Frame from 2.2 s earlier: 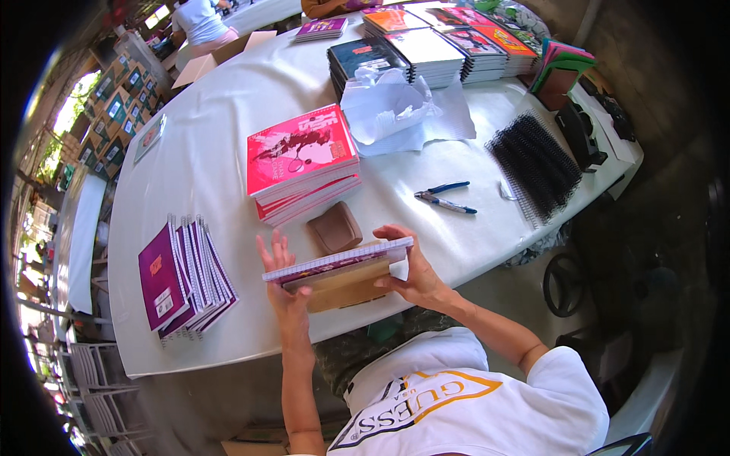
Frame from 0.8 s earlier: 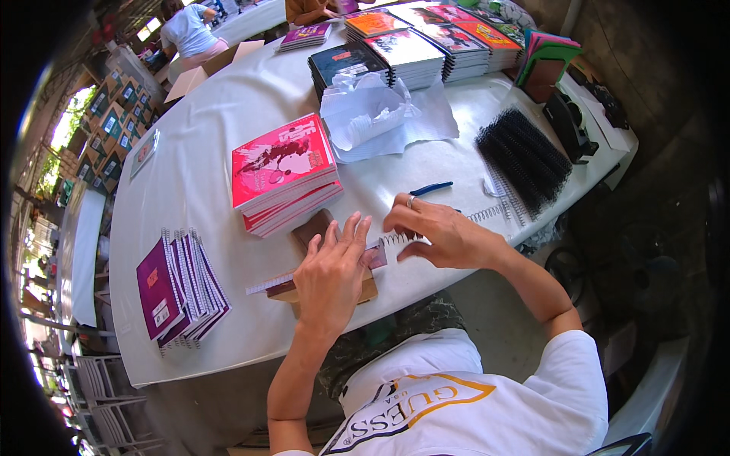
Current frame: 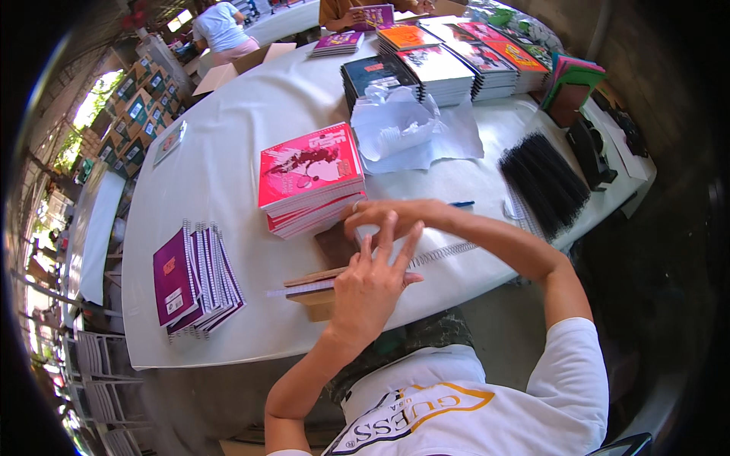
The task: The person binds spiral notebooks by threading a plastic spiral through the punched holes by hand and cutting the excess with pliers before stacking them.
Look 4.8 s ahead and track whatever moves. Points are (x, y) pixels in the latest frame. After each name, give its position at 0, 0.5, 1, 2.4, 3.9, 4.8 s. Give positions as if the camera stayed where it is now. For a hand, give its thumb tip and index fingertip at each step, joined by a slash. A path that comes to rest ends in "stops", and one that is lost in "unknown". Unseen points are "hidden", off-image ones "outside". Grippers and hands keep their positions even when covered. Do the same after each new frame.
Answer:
purple notebook: (331, 283) (337, 278) (345, 273) (344, 276) (346, 273) (326, 267)
brown rubber pad: (336, 241) (391, 246) (387, 236) (352, 255) (326, 245) (466, 168)
black plastic spiral coil: (445, 252) (441, 248) (423, 243) (386, 257) (324, 274) (364, 278)
left hand: (420, 276)/(414, 225) (397, 272)/(357, 209) (390, 271)/(353, 208) (356, 278)/(306, 217) (296, 281)/(273, 250) (358, 313)/(341, 271)
right hand: (370, 247)/(353, 237) (414, 248)/(387, 245) (405, 246)/(384, 235) (356, 259)/(347, 250) (318, 243)/(304, 239) (452, 219)/(447, 199)

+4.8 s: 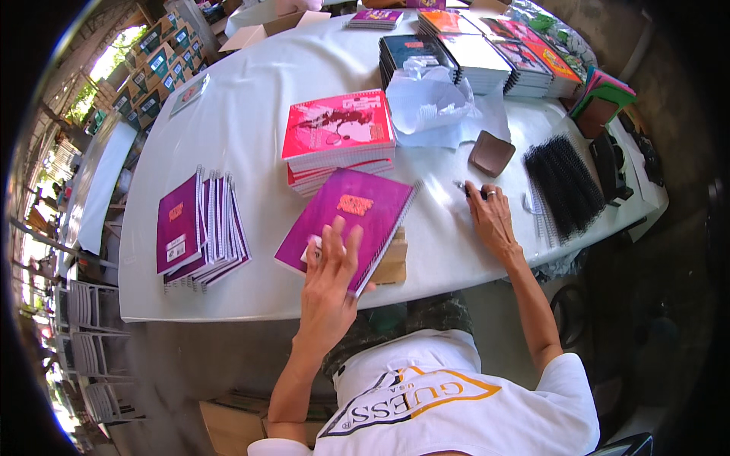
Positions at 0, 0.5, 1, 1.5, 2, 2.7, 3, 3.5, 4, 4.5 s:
purple notebook: (346, 226) (342, 222) (340, 218) (161, 221) (148, 220) (183, 227) (190, 230) (187, 236) (193, 234) (198, 237)
stack of purple spiral notebooks: (202, 230) (202, 230) (202, 230) (202, 230) (202, 230) (194, 238) (198, 236) (198, 239) (208, 235) (214, 241)
blue-handled pliers: (472, 190) (408, 280) (398, 276) (275, 283) (342, 205) stops
black plastic spiral coil: (387, 239) (387, 224) (384, 221) (152, 195) (134, 206) (158, 246) (164, 245) (162, 252) (166, 250) (171, 248)
left hand: (371, 278)/(363, 230) (371, 264)/(363, 224) (365, 267)/(363, 221) (148, 244)/(112, 214) (113, 273)/(98, 235) (160, 210)/(190, 213) (141, 232)/(133, 219) (217, 258)/(212, 233) (169, 228)/(187, 231) (176, 236)/(193, 237)
right hand: (471, 202)/(470, 181) (403, 294)/(393, 263) (400, 291)/(388, 263) (290, 291)/(281, 275) (210, 221)/(208, 169) (204, 205)/(207, 186) (194, 167)/(201, 156) (170, 208)/(201, 196) (214, 171)/(227, 173) (242, 199)/(259, 191)

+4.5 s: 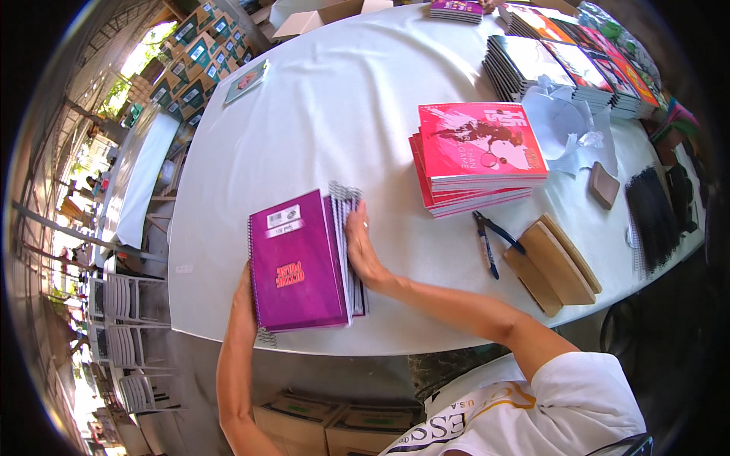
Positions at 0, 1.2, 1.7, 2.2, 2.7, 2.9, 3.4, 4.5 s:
purple notebook: (294, 262) (369, 319) stops
stack of purple spiral notebooks: (308, 262) (353, 305) (354, 311) (356, 309) (369, 317) (367, 317) stops
blue-handled pliers: (492, 239) (495, 223) (478, 278) (497, 288) (461, 319) (453, 313) (448, 308) (456, 308)
black plastic spiral coil: (252, 274) (287, 283) hidden hidden hidden hidden hidden hidden
left hand: (254, 254)/(273, 253) (318, 196)/(306, 183) (404, 283)/(395, 256) (408, 275)/(403, 250) (409, 262)/(429, 227) stops
right hand: (352, 216)/(362, 202) (480, 248)/(482, 216) (474, 293)/(472, 264) (480, 292)/(456, 269) (445, 279)/(412, 317) (434, 269)/(409, 328) (429, 259)/(413, 322) (436, 264)/(421, 323)

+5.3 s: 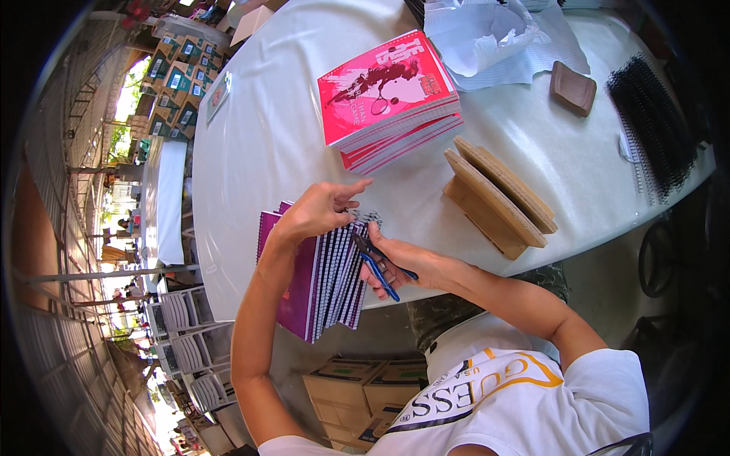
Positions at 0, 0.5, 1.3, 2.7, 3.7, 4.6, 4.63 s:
stack of purple spiral notebooks: (319, 277) (322, 274) (325, 274) (328, 275) (323, 280) (314, 261) (314, 261)
blue-handled pliers: (378, 262) (375, 256) (381, 254) (388, 254) (393, 266) (435, 281) (438, 281)
left hand: (346, 220)/(367, 181) (357, 219)/(377, 189) (362, 223)/(382, 190) (370, 219)/(390, 198) (368, 225)/(388, 201) (399, 222)/(413, 194) (401, 218)/(413, 191)
right hand: (373, 220)/(367, 277) (373, 215)/(368, 271) (380, 218)/(378, 269) (385, 217)/(388, 261) (390, 226)/(384, 272) (420, 248)/(435, 291) (423, 251)/(439, 292)

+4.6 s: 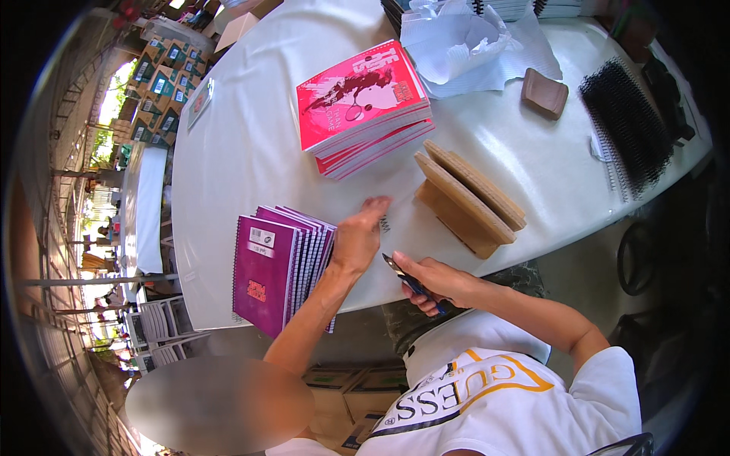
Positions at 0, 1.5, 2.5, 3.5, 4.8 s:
purple notebook: (263, 275) (263, 275) (228, 302) (226, 313) (226, 310)
stack of purple spiral notebooks: (287, 269) (287, 269) (251, 313) (255, 312) (255, 308)
blue-handled pliers: (411, 282) hidden (309, 256) (297, 251) (320, 254)
black plastic spiral coil: (235, 269) hidden (209, 276) (212, 272) (214, 270)
left hand: (374, 223)/(386, 196) (370, 167)/(374, 133) (276, 274)/(258, 262) (298, 267)/(270, 253) (311, 266)/(269, 249)
right hand: (395, 253)/(413, 293) (464, 41)/(459, 32) (337, 268)/(310, 249) (297, 234)/(282, 241) (317, 237)/(300, 243)

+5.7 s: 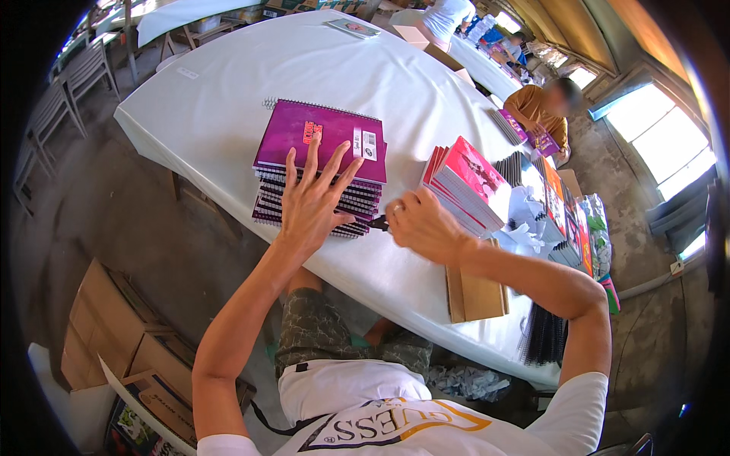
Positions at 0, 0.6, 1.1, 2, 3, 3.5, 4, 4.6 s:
purple notebook: (322, 140) (324, 139) (325, 140) (328, 139) (329, 140) (326, 140) (314, 147) (324, 172)
blue-handled pliers: (386, 223) (383, 231) (383, 234) (382, 241) (375, 241) (372, 241) (415, 258) (415, 258)
black plastic spiral coil: (326, 108) (325, 107) (324, 107) (328, 107) (328, 108) (326, 107) (316, 110) (364, 152)
left hand: (352, 223)/(366, 160) (351, 227)/(368, 164) (348, 234)/(368, 173) (348, 240)/(369, 179) (350, 241)/(367, 183) (348, 241)/(361, 183) (299, 231)/(290, 223) (254, 159)/(268, 173)
right hand: (413, 229)/(405, 218) (414, 239)/(409, 226) (400, 243)/(405, 228) (399, 250)/(398, 240) (390, 229)/(379, 224) (391, 254)/(397, 240) (363, 97)/(357, 102) (375, 137)/(339, 165)

